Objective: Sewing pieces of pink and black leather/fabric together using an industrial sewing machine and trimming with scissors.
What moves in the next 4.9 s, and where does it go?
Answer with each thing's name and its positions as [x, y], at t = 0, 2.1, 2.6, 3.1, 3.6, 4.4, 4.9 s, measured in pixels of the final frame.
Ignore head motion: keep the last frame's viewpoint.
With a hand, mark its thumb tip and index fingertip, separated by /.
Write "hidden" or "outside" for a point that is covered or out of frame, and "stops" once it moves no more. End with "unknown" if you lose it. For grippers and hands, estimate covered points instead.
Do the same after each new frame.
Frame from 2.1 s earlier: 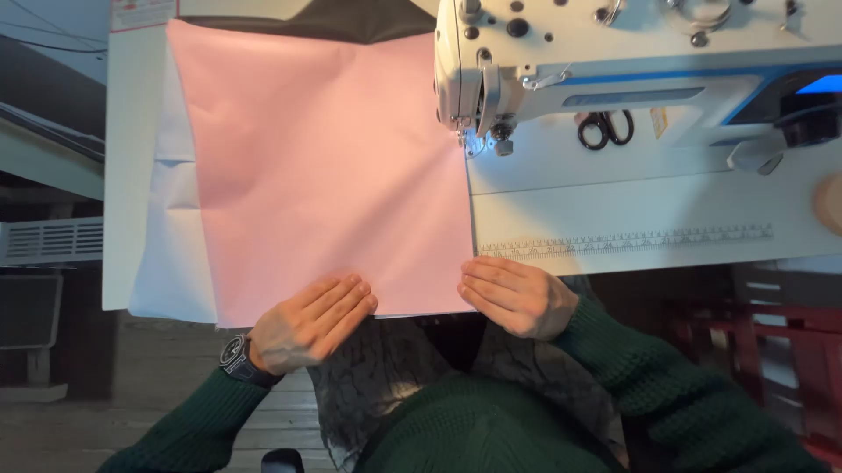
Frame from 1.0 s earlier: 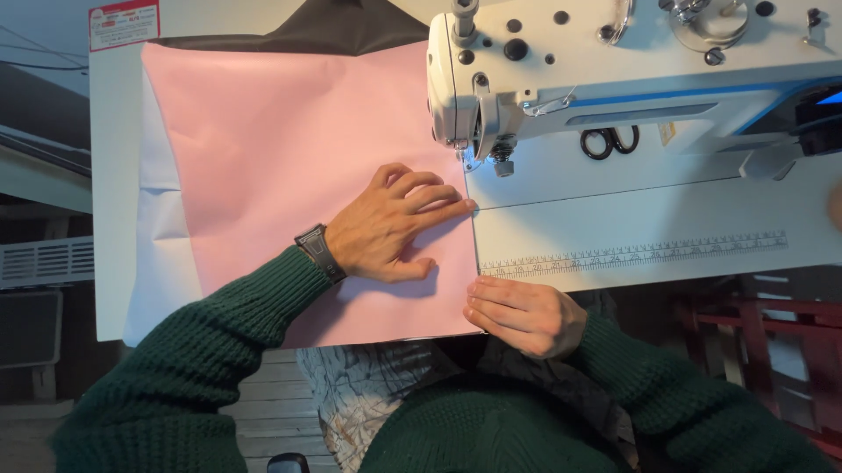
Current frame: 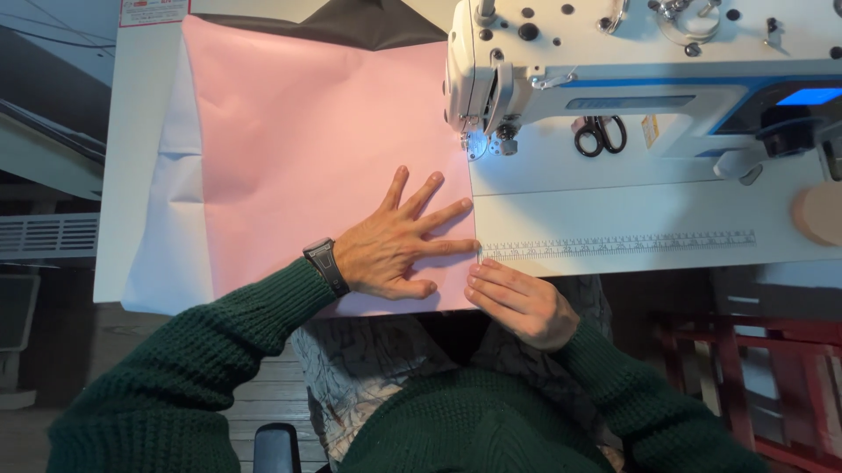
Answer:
pink, white and black fabric piece: [329, 171] [360, 220] [316, 180] [322, 169] [327, 167] [328, 150] [331, 129]
left hand: [435, 286]/[475, 242] [419, 297]/[394, 290] [443, 220]/[435, 161] [453, 213]/[446, 156] [453, 211]/[447, 154] [456, 190]/[448, 132] [457, 170]/[450, 111]
right hand: [477, 301]/[469, 292] [467, 377]/[482, 301] [414, 355]/[449, 258] [419, 351]/[455, 253] [419, 345]/[457, 248] [424, 319]/[461, 224] [425, 303]/[462, 211]

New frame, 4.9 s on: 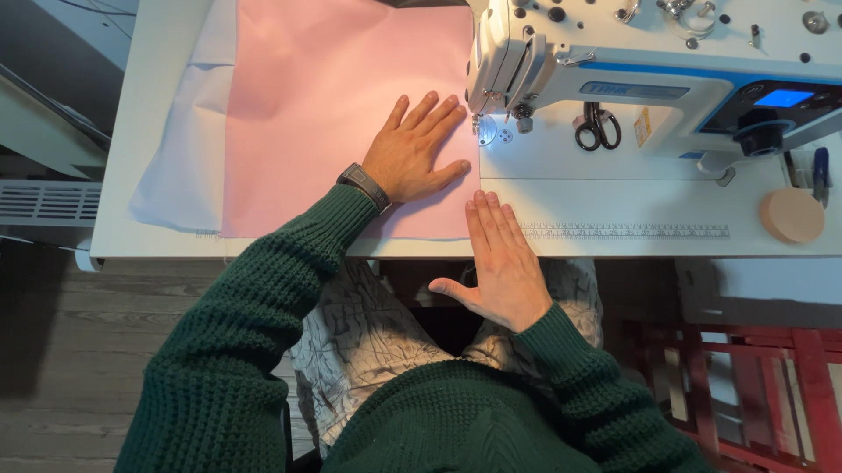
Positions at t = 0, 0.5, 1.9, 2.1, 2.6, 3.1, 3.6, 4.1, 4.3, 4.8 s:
pink, white and black fabric piece: [349, 116] [355, 102] [356, 75] [358, 71] [364, 63] [357, 55] [362, 47] [364, 47] [361, 45] [338, 54]
left hand: [465, 166]/[462, 110] [467, 147]/[464, 91] [471, 103]/[467, 49] [471, 98]/[467, 45] [471, 87]/[468, 36] [467, 70]/[465, 26] [470, 57]/[467, 13] [470, 57]/[467, 11] [470, 58]/[467, 14] [457, 45]/[454, 8]
right hand: [429, 290]/[469, 204] [437, 271]/[478, 191] [441, 230]/[483, 154] [444, 226]/[485, 150] [521, 190]/[559, 124] [669, 176]/[716, 148] [671, 176]/[713, 140] [679, 174]/[693, 165] [666, 181]/[707, 151] [665, 185]/[714, 150]

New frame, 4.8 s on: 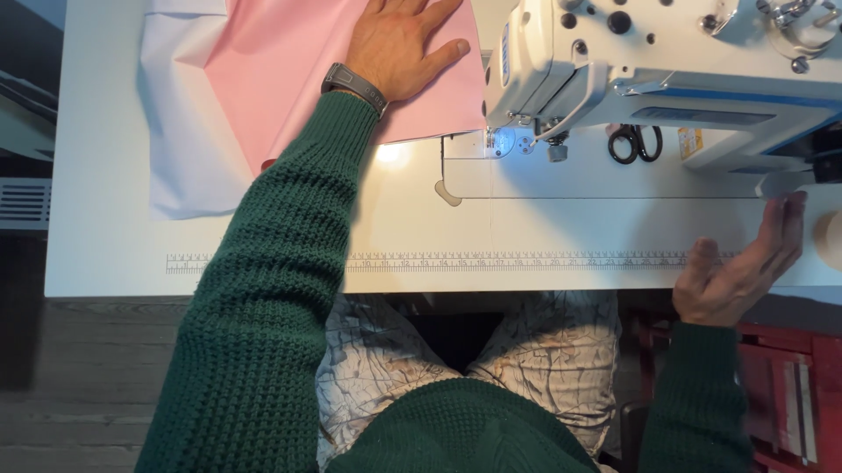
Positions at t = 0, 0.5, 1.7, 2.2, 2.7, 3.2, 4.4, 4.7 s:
pink, white and black fabric piece: [316, 50] [284, 74] [189, 168] [165, 195] [164, 177] [158, 159] [196, 173] [199, 238]
black-handled scissors: [633, 137] [633, 137] [617, 177] [604, 268] [428, 240] [400, 205] [519, 249] [592, 201]
left hand: [461, 41]/outside [431, 38]/[424, 4] [329, 94]/[303, 63] [353, 135]/[369, 102] [377, 134]/[374, 124] [379, 128]/[375, 127] [366, 140]/[313, 95] [360, 272]/[332, 218]
right hand: [705, 234]/[772, 199] [641, 207]/[654, 194] [600, 206]/[637, 217] [607, 310]/[616, 302] [460, 239]/[434, 279] [421, 193]/[405, 235] [548, 288]/[558, 270] [619, 226]/[634, 218]

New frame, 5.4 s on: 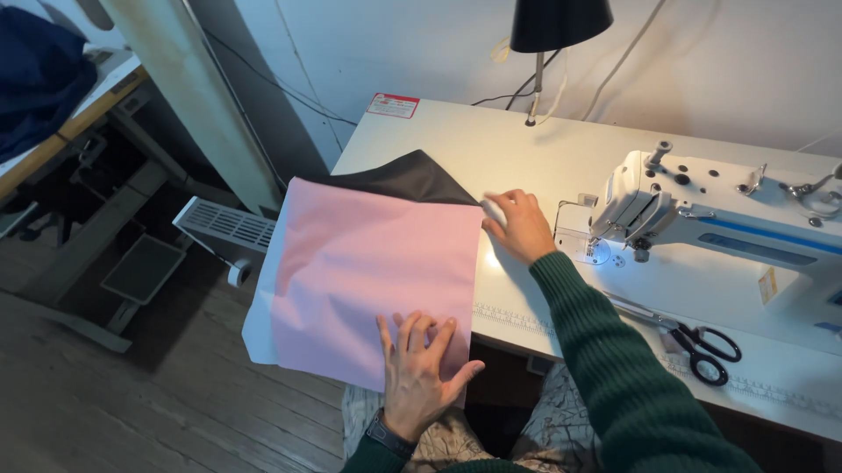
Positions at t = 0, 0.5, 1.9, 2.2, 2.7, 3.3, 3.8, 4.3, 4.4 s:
pink, white and black fabric piece: [375, 282] [381, 270] [303, 387] [233, 430] outside outside outside [313, 349] [355, 326]
left hand: [482, 365]/[454, 324] [472, 334]/[434, 295] [90, 337]/[107, 332] outside outside outside outside [340, 163]/[335, 165] [407, 176]/[405, 179]
right hand: [486, 224]/[490, 206] [522, 193]/[522, 194] [402, 362]/[411, 301] [370, 341]/[358, 313] [386, 363]/[374, 346] [368, 445]/[336, 422] outside [466, 406]/[452, 398] [482, 397]/[474, 385]

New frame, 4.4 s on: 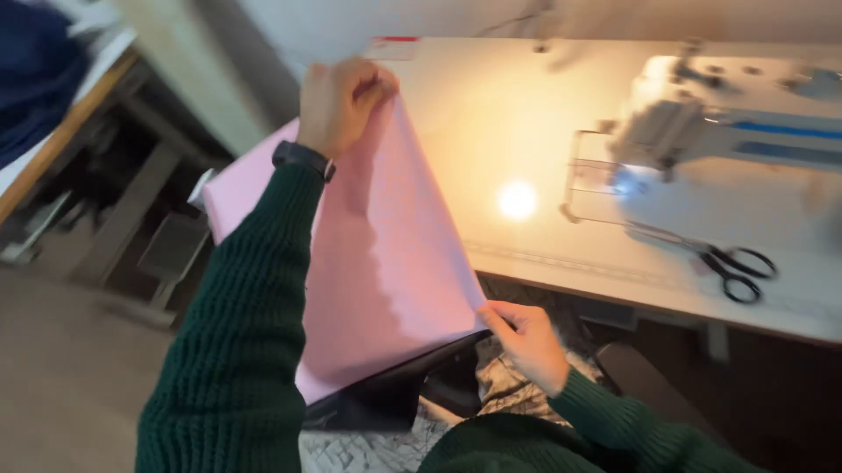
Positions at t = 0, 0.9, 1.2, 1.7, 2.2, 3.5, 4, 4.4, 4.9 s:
pink, white and black fabric piece: [349, 250] [418, 255] [426, 261] [417, 209] [430, 209] [432, 208] [421, 220] [413, 253] [434, 286]
left hand: [385, 80]/[383, 84] [517, 158]/[508, 160] [539, 175]/[534, 174] [573, 111]/[565, 113] [566, 130]/[558, 126] [582, 140]/[569, 100] [568, 200]/[556, 139] [533, 208]/[531, 166] [566, 241]/[565, 201]
right hand: [486, 311]/[478, 301] [522, 340]/[519, 340] [530, 362]/[520, 363] [514, 327]/[499, 327] [513, 330]/[499, 328] [521, 334]/[507, 332] [512, 345]/[499, 341] [508, 381]/[493, 388] [656, 285]/[650, 286]

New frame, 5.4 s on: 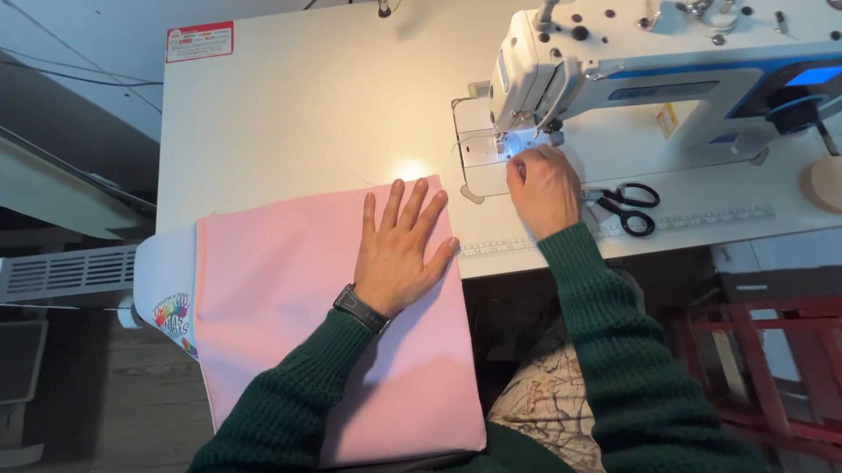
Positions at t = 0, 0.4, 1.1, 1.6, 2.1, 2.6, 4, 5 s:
pink, white and black fabric piece: [335, 326] [335, 326] [335, 326] [335, 326] [337, 326] [338, 316] [367, 308] [400, 299]
left hand: [456, 241]/[443, 196] [457, 238]/[442, 192] [453, 243]/[440, 196] [455, 242]/[440, 190] [433, 212]/[432, 173] [467, 147]/[473, 138] [470, 217]/[485, 189] [527, 243]/[512, 166]
right hand: [511, 166]/[515, 166] [504, 187]/[506, 190] [416, 180]/[450, 152] [395, 102]/[439, 76] [405, 277]/[425, 218] [393, 287]/[421, 224] [425, 287]/[457, 222] [486, 306]/[492, 217]

